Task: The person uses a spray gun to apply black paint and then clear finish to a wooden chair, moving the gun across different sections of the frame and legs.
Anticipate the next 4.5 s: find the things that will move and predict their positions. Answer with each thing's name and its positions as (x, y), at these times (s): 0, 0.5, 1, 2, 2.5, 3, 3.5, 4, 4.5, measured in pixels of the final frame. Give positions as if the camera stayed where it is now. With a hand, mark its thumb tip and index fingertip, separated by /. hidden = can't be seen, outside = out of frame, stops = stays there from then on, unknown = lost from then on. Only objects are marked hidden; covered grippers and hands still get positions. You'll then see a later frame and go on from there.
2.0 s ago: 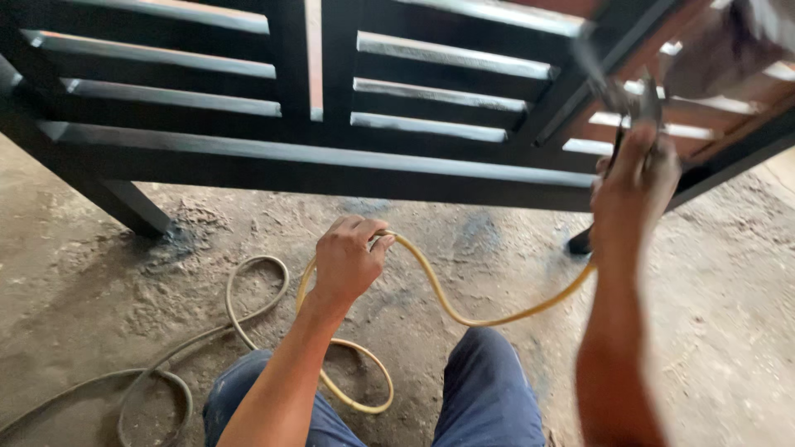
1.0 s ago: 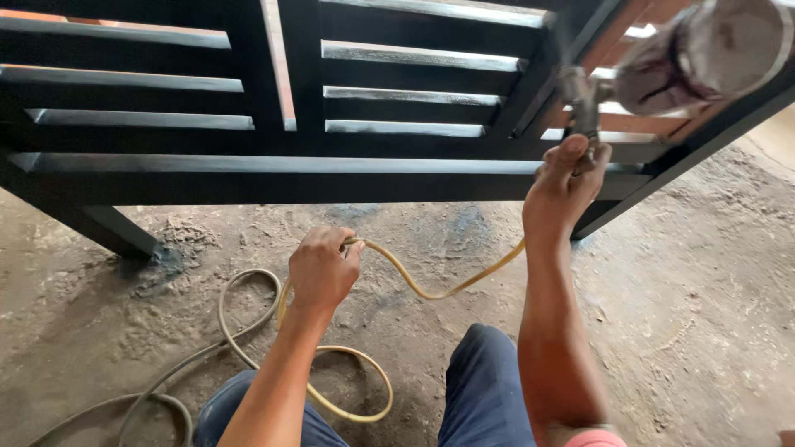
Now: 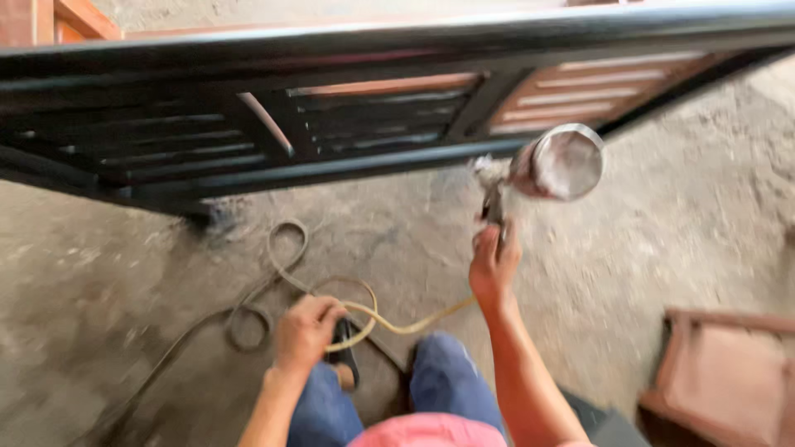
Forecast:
metal spray gun with paint cup: (524, 174) (431, 164) (450, 137) (349, 155) (329, 162) (329, 171) (311, 190) (210, 194) (306, 195)
long yellowish air hose: (358, 308) (216, 341) (226, 319) (225, 315) (255, 296) (256, 289) (107, 300) outside outside
left hand: (341, 308)/(337, 305) (186, 339)/(185, 327) (196, 321)/(191, 305) (201, 316)/(192, 311) (233, 299)/(231, 294) (238, 292)/(234, 286) (87, 300)/(86, 290) outside outside
right hand: (490, 227)/(483, 223) (403, 217)/(400, 224) (420, 189)/(418, 205) (347, 223)/(352, 200) (331, 210)/(345, 202) (328, 213)/(344, 216) (286, 227)/(302, 233) (162, 239)/(201, 239) (263, 250)/(271, 247)

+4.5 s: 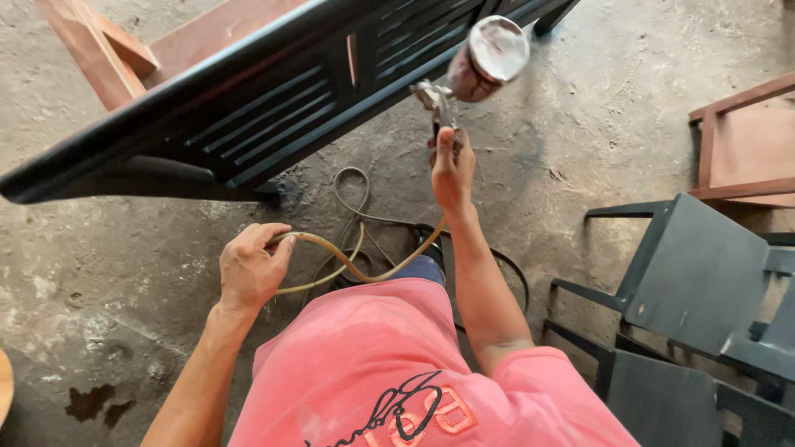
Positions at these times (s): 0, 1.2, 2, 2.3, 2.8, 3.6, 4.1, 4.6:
metal spray gun with paint cup: (462, 79) (539, 12) outside (539, 14) (404, 71) (302, 124) outside outside
long yellowish air hose: (313, 238) (439, 154) (448, 158) (438, 163) (409, 187) (315, 254) (478, 131) (660, 29)
left hand: (292, 237)/(286, 227) (423, 152)/(415, 144) (434, 161)/(426, 153) (424, 164)/(417, 155) (396, 187)/(386, 178) (295, 256)/(284, 246) (463, 129)/(456, 121) (645, 34)/(635, 27)
right hand: (449, 132)/(437, 138) (536, 53)/(523, 66) (566, 42)/(552, 49) (540, 73)/(518, 81) (426, 125)/(415, 117) (325, 177)/(333, 159) (626, 15)/(606, 32) outside

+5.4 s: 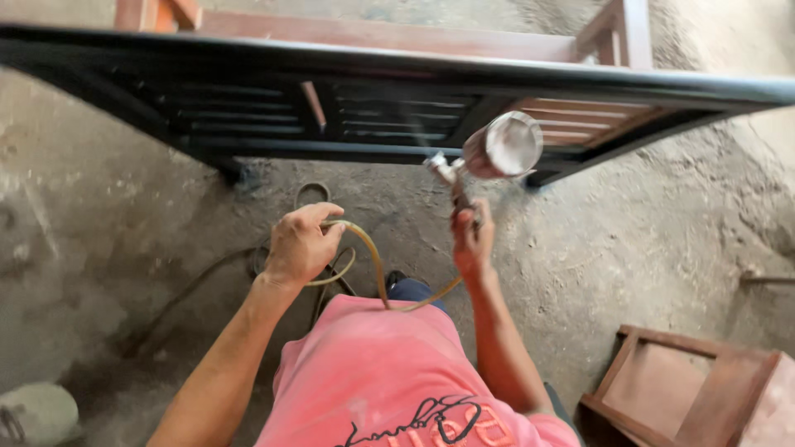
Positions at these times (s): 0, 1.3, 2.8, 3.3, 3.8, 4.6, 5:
metal spray gun with paint cup: (477, 159) (497, 178) (453, 154) (468, 155) (465, 158) (506, 183) (506, 168)
long yellowish air hose: (356, 230) (360, 249) (356, 283) (358, 281) (353, 267) (372, 269) (382, 259)
left hand: (341, 225)/(338, 210) (348, 248)/(345, 242) (343, 281)/(340, 275) (345, 279)/(342, 271) (338, 263)/(334, 258) (359, 266)/(357, 261) (369, 256)/(367, 252)
right hand: (465, 215)/(461, 211) (479, 205)/(480, 189) (428, 191)/(429, 193) (444, 185)/(442, 190) (439, 190)/(439, 193) (474, 211)/(476, 212) (476, 195)/(483, 196)

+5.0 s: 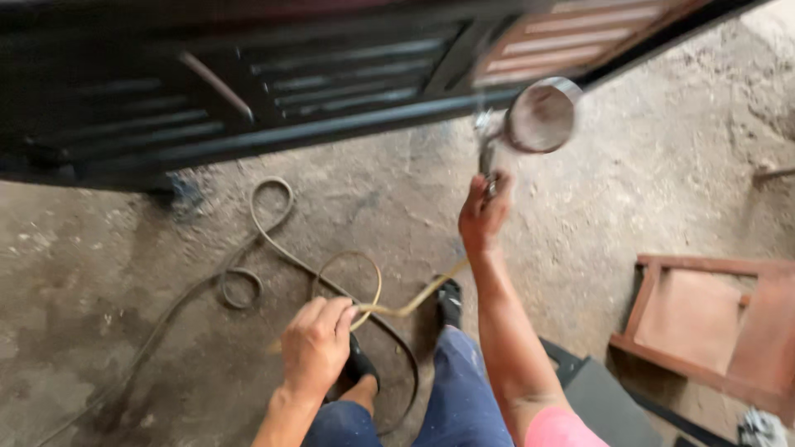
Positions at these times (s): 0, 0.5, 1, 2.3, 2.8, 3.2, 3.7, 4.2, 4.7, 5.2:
metal spray gun with paint cup: (515, 128) (524, 118) (621, 67) (585, 143) outside (749, 127) (561, 117) (598, 83) (616, 83) (610, 116)
long yellowish air hose: (373, 308) (502, 282) (643, 244) (634, 311) (592, 292) (624, 233) (582, 213) (602, 192) (626, 180) (634, 190)
left hand: (352, 310)/(348, 304) (485, 286)/(476, 281) (624, 252)/(616, 249) (620, 309)/(612, 308) (573, 292)/(561, 295) (607, 232)/(599, 222) (567, 211)/(557, 198) (590, 197)/(580, 190) (616, 185)/(607, 178) (622, 186)/(612, 178)
right hand: (480, 176)/(488, 174) (523, 163)/(522, 162) (632, 122)/(613, 112) (593, 199)/(582, 183) (744, 206)/(721, 202) (717, 155)/(680, 164) (556, 160)/(546, 168) (582, 113)/(571, 135) (599, 107)/(585, 126) (605, 154)/(597, 152)

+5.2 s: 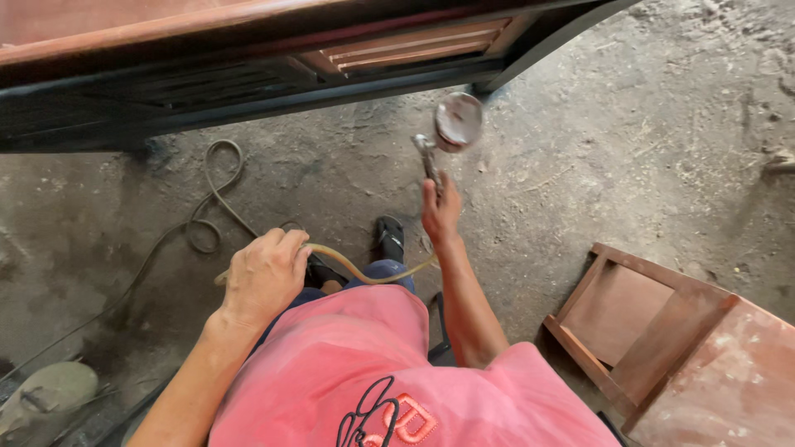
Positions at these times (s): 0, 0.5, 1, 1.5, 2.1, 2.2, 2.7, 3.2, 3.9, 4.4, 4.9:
metal spray gun with paint cup: (446, 137) (608, 224) (590, 130) (541, 106) (657, 115) (621, 112) (551, 95) (665, 115) (582, 85) (595, 123) (591, 177)
long yellowish air hose: (328, 251) (372, 278) (485, 256) (529, 249) (538, 235) (542, 235) (546, 235) (545, 230) (532, 239) (438, 247) (314, 267)
left hand: (308, 248)/(304, 239) (348, 270)/(350, 261) (465, 260)/(458, 256) (517, 258)/(505, 256) (523, 243)/(512, 244) (527, 242)/(517, 241) (530, 240)/(520, 242) (527, 239)/(519, 238) (516, 246)/(510, 242) (416, 251)/(413, 240) (291, 269)/(287, 258)
right hand: (427, 179)/(439, 170) (539, 270)/(564, 221) (580, 176)/(596, 150) (554, 149)/(567, 137) (641, 155)/(647, 138) (615, 152)/(629, 128) (562, 137)/(578, 124) (646, 156)/(658, 132) (577, 132)/(583, 130) (561, 171)/(574, 163) (539, 218)/(533, 196)

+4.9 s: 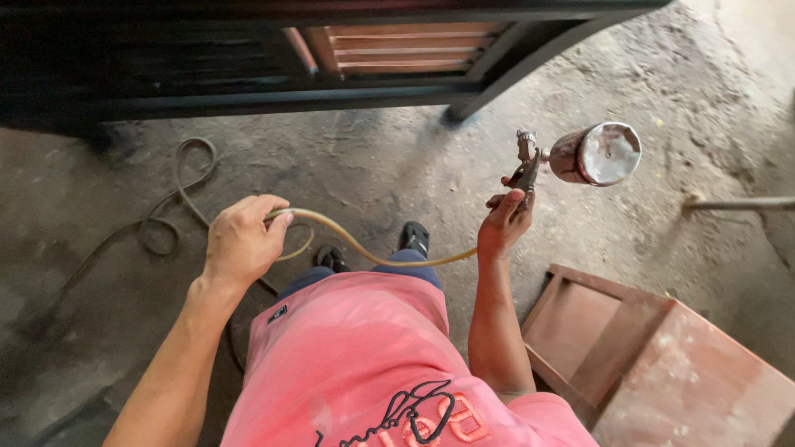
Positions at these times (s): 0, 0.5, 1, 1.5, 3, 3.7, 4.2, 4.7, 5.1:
metal spray gun with paint cup: (562, 158) (397, 126) (437, 97) (397, 98) (374, 105) (403, 90) (367, 100) (447, 111) (565, 122)
long yellowish air hose: (311, 215) (358, 236) (376, 247) (386, 232) (391, 227) (365, 243) (359, 248) (308, 250) (353, 242)
left hand: (288, 214)/(284, 204) (342, 238)/(335, 233) (362, 254)/(355, 253) (375, 240)/(368, 242) (378, 236)/(374, 237) (355, 256)/(347, 257) (346, 257)/(341, 256) (283, 261)/(279, 252) (335, 254)/(334, 247)
right hand: (518, 191)/(511, 179) (406, 171)/(415, 155) (436, 146)/(441, 114) (412, 141)/(419, 121) (395, 141)/(403, 122) (402, 137)/(403, 102) (379, 141)/(390, 132) (416, 164)/(429, 133) (519, 147)/(519, 128)

